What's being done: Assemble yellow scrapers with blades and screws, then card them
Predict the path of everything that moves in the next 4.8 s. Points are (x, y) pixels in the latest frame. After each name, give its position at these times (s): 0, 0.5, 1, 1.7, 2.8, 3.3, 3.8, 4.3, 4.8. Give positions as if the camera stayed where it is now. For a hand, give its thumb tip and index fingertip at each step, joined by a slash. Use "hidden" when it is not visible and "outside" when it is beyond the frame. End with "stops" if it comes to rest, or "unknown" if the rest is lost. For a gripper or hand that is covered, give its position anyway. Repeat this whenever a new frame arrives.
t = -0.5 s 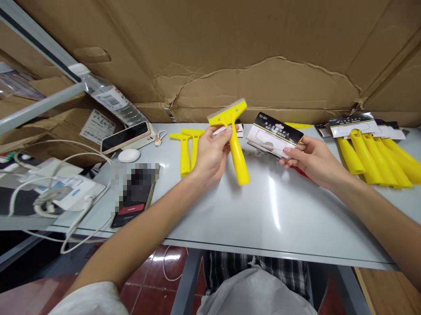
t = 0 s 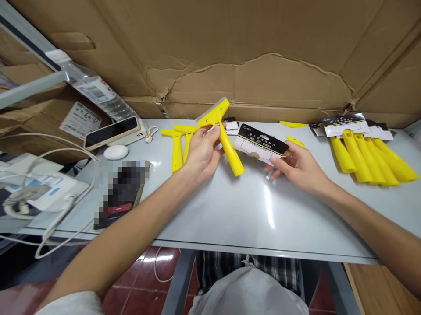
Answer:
yellow scraper with blade: (224, 137) (205, 120) (206, 123) (211, 127) (258, 172) (258, 164) (255, 147) (259, 145) (260, 149)
black and white header card: (261, 145) (262, 146) (266, 145) (261, 155) (261, 158) (264, 148) (270, 157) (272, 154) (266, 151)
left hand: (225, 125)/(215, 125) (208, 111)/(196, 110) (204, 110)/(195, 110) (207, 114)/(197, 113) (253, 153)/(241, 140) (241, 134)/(238, 132) (258, 146)/(262, 141) (271, 176)/(266, 143) (255, 152)/(253, 143)
right hand: (267, 159)/(271, 155) (269, 160)/(269, 155) (270, 160)/(271, 154) (269, 169)/(267, 160) (268, 163)/(274, 162) (266, 172)/(265, 149) (269, 171)/(278, 141) (271, 163)/(277, 141) (268, 165)/(262, 151)

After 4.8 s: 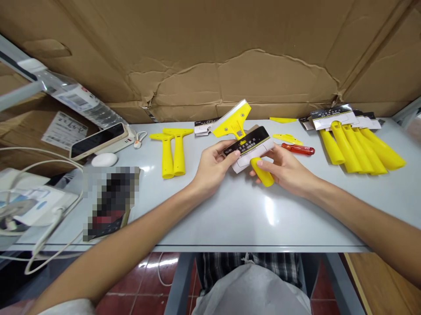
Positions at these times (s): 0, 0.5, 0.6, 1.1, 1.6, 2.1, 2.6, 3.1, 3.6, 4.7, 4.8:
yellow scraper with blade: (247, 147) (250, 148) (248, 150) (243, 150) (240, 147) (238, 147) (254, 179) (259, 177) (251, 200) (248, 178) (248, 178)
black and white header card: (249, 149) (246, 141) (243, 144) (234, 139) (225, 127) (222, 121) (245, 146) (244, 149) (243, 166) (250, 151) (250, 151)
left hand: (242, 150)/(240, 141) (248, 157)/(244, 144) (250, 159)/(248, 151) (243, 151)/(238, 143) (236, 144)/(229, 140) (228, 133)/(223, 132) (246, 156)/(246, 151) (241, 148)/(239, 149) (240, 162)/(242, 156) (231, 197)/(232, 186) (233, 203)/(236, 191)
right hand: (255, 163)/(251, 149) (255, 163)/(252, 154) (254, 165)/(250, 157) (251, 167)/(246, 157) (252, 167)/(246, 158) (252, 167)/(247, 158) (260, 155)/(258, 152) (251, 170)/(254, 149) (259, 177)/(255, 164) (283, 184)/(278, 172) (281, 185)/(277, 173)

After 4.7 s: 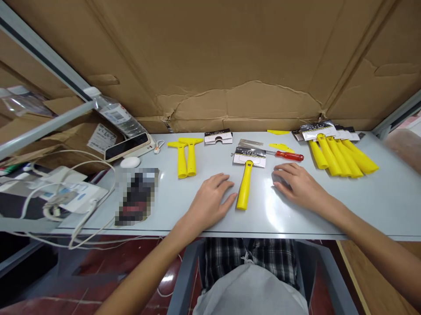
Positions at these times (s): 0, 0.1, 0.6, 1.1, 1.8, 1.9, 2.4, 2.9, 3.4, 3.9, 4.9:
yellow scraper with blade: (247, 178) (247, 178) (247, 178) (247, 179) (318, 152) (339, 137) (339, 145) (338, 149) stops
black and white header card: (250, 157) (250, 157) (250, 157) (248, 156) (313, 129) (333, 121) (332, 131) stops
black and white header card: (218, 137) (218, 137) (218, 137) (218, 137) (218, 137) (218, 137) (218, 137) (218, 137) (226, 139) (231, 133) (229, 137)
yellow scraper handle: (191, 156) (191, 156) (191, 156) (191, 156) (191, 156) (191, 156) (191, 156) (193, 151) (196, 145) (224, 158) (257, 184)
left hand: (233, 193)/(235, 185) (235, 198)/(238, 189) (235, 196)/(234, 180) (235, 196)/(233, 180) (234, 198)/(234, 181) (235, 197)/(234, 182) (231, 196)/(233, 183) (199, 152)/(196, 148) (200, 148)/(193, 130) (229, 159)/(230, 154) (225, 150)/(227, 145)
right hand: (276, 183)/(273, 174) (275, 185)/(272, 176) (273, 186)/(272, 170) (237, 173)/(249, 169) (313, 145)/(313, 131) (329, 141)/(333, 128) (332, 143)/(339, 134) (280, 145)/(282, 142) (275, 152)/(278, 153) (275, 154)/(277, 154) (257, 163)/(259, 166)

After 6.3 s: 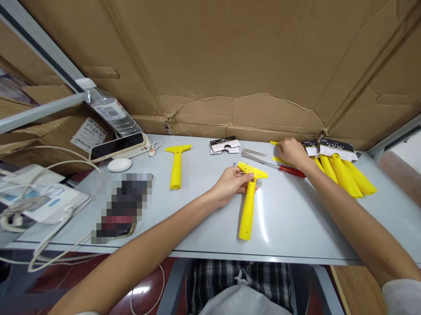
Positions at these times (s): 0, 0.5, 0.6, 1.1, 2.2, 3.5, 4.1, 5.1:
metal scraper blade: (254, 153) (254, 153) (254, 153) (252, 152) (252, 153) (252, 161) (252, 161) (253, 168)
right hand: (280, 147)/(279, 146) (262, 155)/(261, 151) (261, 156)/(260, 152) (258, 156)/(260, 155) (257, 155)/(258, 152) (260, 168)/(255, 164) (260, 167)/(254, 163) (258, 169)/(252, 167)

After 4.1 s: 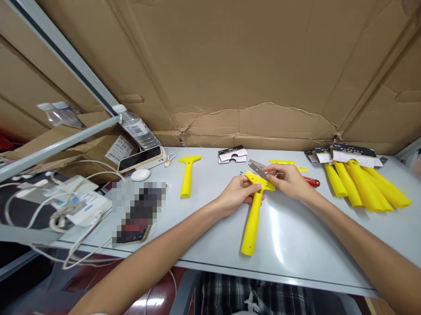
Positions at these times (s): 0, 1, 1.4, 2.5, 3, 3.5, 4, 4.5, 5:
yellow scraper handle: (255, 210) (247, 209) (242, 213) stops
metal scraper blade: (259, 170) (260, 177) (258, 180) (254, 176) stops
left hand: (266, 185)/(262, 186) (260, 181)/(258, 179) (260, 177)/(255, 183) (257, 177)/(254, 180) (259, 179)/(255, 181) (257, 174)/(253, 181) stops
right hand: (267, 176)/(261, 172) (264, 178)/(259, 176) (262, 181)/(257, 178) (263, 182)/(259, 177) (259, 179)/(259, 179) (258, 181)/(258, 181) (257, 180)/(258, 181) (259, 179)/(261, 182) (257, 180)/(260, 184)

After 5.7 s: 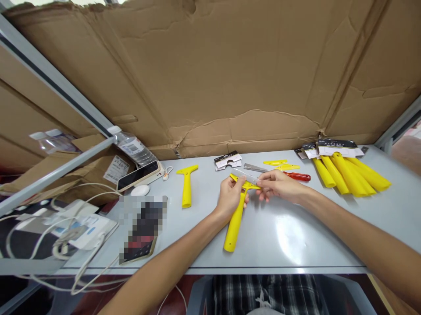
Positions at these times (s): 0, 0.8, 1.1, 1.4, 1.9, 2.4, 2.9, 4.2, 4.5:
yellow scraper handle: (237, 210) (239, 211) (241, 206) (253, 204) stops
left hand: (249, 174)/(245, 182) (247, 176)/(244, 182) (246, 172)/(246, 177) (241, 171)/(242, 175) (240, 173)/(241, 177) (246, 174)/(246, 178) stops
right hand: (254, 184)/(257, 189) (252, 183)/(259, 187) (255, 181)/(262, 184) (260, 178)/(266, 180) (261, 176)/(263, 177) (260, 177)/(263, 178) (259, 177)/(263, 178) (290, 168)/(286, 162) (291, 168)/(287, 163)

